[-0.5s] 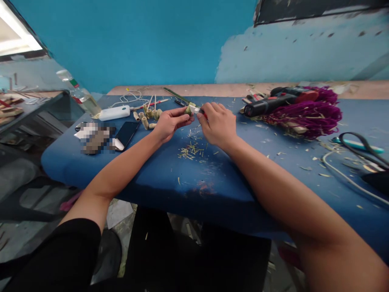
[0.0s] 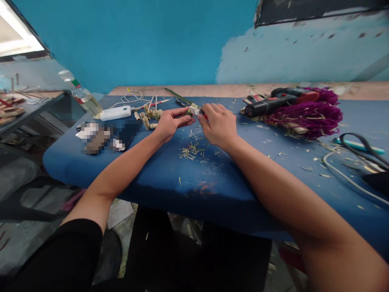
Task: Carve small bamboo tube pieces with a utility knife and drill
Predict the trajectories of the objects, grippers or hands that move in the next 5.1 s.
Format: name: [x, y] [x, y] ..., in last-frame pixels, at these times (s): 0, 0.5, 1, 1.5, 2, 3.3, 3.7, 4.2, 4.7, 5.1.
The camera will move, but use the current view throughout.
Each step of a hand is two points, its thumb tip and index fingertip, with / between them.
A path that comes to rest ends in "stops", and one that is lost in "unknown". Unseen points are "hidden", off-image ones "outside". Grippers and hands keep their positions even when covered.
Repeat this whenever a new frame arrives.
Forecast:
red utility knife: [202, 114] [209, 107] [204, 113] [203, 116] [205, 113] [200, 117] [209, 110] [201, 116] [207, 112] [202, 119]
left hand: [191, 117]/[194, 108] [190, 114]/[192, 108] [192, 117]/[195, 109] [192, 118]/[194, 110] [192, 118]/[194, 110] [190, 121]/[188, 113] [190, 122]/[192, 111] [192, 122]/[191, 112] [190, 122]/[194, 114] [184, 113]/[187, 113]
right hand: [199, 115]/[199, 116] [206, 110]/[205, 112] [200, 116]/[199, 118] [200, 116]/[200, 117] [200, 115]/[200, 117] [197, 119]/[198, 123] [206, 113]/[209, 119] [196, 117]/[203, 124] [203, 112]/[209, 119] [196, 121]/[205, 126]

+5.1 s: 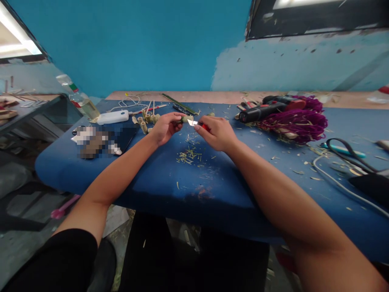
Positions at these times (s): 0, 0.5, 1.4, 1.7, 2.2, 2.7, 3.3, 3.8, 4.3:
red utility knife: [199, 124] [207, 116] [212, 113] [200, 123] [205, 114] [199, 123] [197, 121] stops
left hand: [181, 119]/[184, 118] [182, 113]/[186, 116] [185, 114]/[185, 116] [184, 114]/[186, 115] [184, 115]/[184, 116] [183, 115]/[185, 116] [183, 117]/[182, 115] [183, 119]/[182, 111] [188, 126]/[185, 118]
right hand: [193, 126]/[202, 131] [203, 118]/[210, 125] [207, 111]/[215, 123] [196, 123]/[205, 129] [200, 116]/[208, 125] [193, 123]/[203, 130] [194, 118]/[201, 128] [194, 120]/[199, 125] [196, 116]/[200, 123]

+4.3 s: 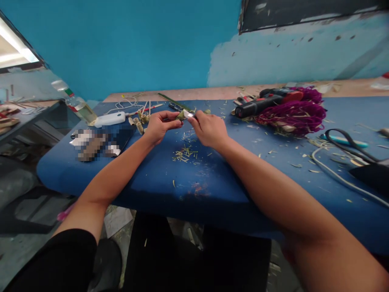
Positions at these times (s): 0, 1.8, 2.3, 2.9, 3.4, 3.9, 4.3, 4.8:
red utility knife: [193, 117] [197, 116] [195, 113] [192, 120] [191, 117] [193, 116] [233, 100] [191, 117]
left hand: [183, 125]/[179, 117] [178, 119]/[174, 110] [184, 119]/[184, 115] [185, 120]/[187, 117] [184, 118]/[185, 117] [186, 116]/[185, 123] [181, 118]/[177, 128] [181, 117]/[183, 123]
right hand: [191, 114]/[196, 121] [184, 117]/[189, 121] [186, 115]/[192, 125] [187, 119]/[194, 126] [188, 117]/[193, 126] [188, 116]/[194, 122] [229, 98]/[231, 107] [185, 116]/[191, 125]

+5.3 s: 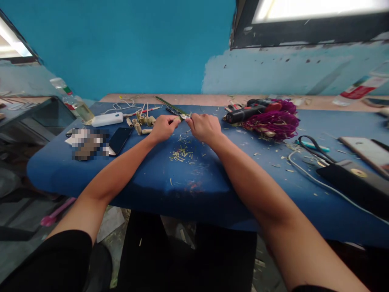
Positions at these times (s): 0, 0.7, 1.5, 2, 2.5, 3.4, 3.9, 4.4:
short green bamboo tube: [182, 118] [181, 116] [174, 107] [179, 115] [184, 117] [183, 113] [181, 117] [183, 114]
red utility knife: [190, 119] [188, 118] [257, 90] [190, 116] [277, 77] [189, 116] hidden hidden
left hand: [179, 121]/[173, 130] [181, 119]/[178, 126] [174, 113]/[172, 121] [183, 115]/[180, 122] [180, 119]/[182, 116] [184, 116]/[182, 122] [179, 121]/[178, 123] [183, 120]/[182, 114]
right hand: [193, 115]/[199, 120] [184, 117]/[189, 125] [258, 89]/[259, 101] [189, 115]/[193, 122] [243, 82]/[243, 101] [186, 116]/[190, 125] unknown

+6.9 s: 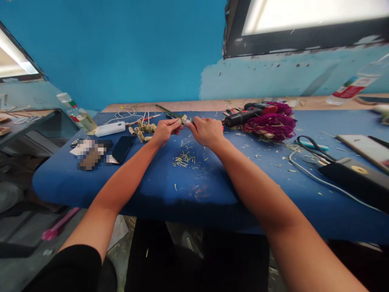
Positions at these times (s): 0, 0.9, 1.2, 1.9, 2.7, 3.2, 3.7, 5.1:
short green bamboo tube: [183, 119] [171, 122] [149, 140] [135, 198] [153, 155] [161, 149] [167, 143] [168, 143]
red utility knife: [191, 122] [203, 120] [179, 150] [154, 203] [166, 159] [178, 149] stops
left hand: [184, 124]/[183, 127] [172, 125]/[172, 124] [155, 146]/[151, 145] [139, 217]/[145, 188] [163, 156]/[158, 155] unknown
right hand: [193, 118]/[198, 124] [197, 124]/[198, 123] [172, 155]/[172, 149] [145, 210]/[157, 207] [164, 162]/[173, 161] [174, 152]/[181, 151] stops

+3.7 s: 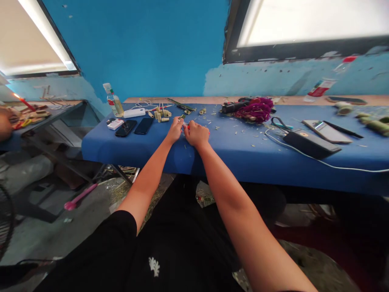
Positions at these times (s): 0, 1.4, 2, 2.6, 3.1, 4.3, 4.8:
red utility knife: [187, 126] [187, 126] [198, 120] [187, 126] [187, 127] [189, 126] [189, 125]
left hand: [184, 118]/[183, 119] [179, 120]/[183, 120] [175, 121]/[179, 120] [178, 124]/[182, 118] stops
right hand: [185, 126]/[190, 128] [185, 125]/[190, 128] [197, 119]/[200, 125] [184, 126]/[189, 129] [184, 127]/[188, 131] [185, 125]/[190, 128] [187, 124]/[191, 127]

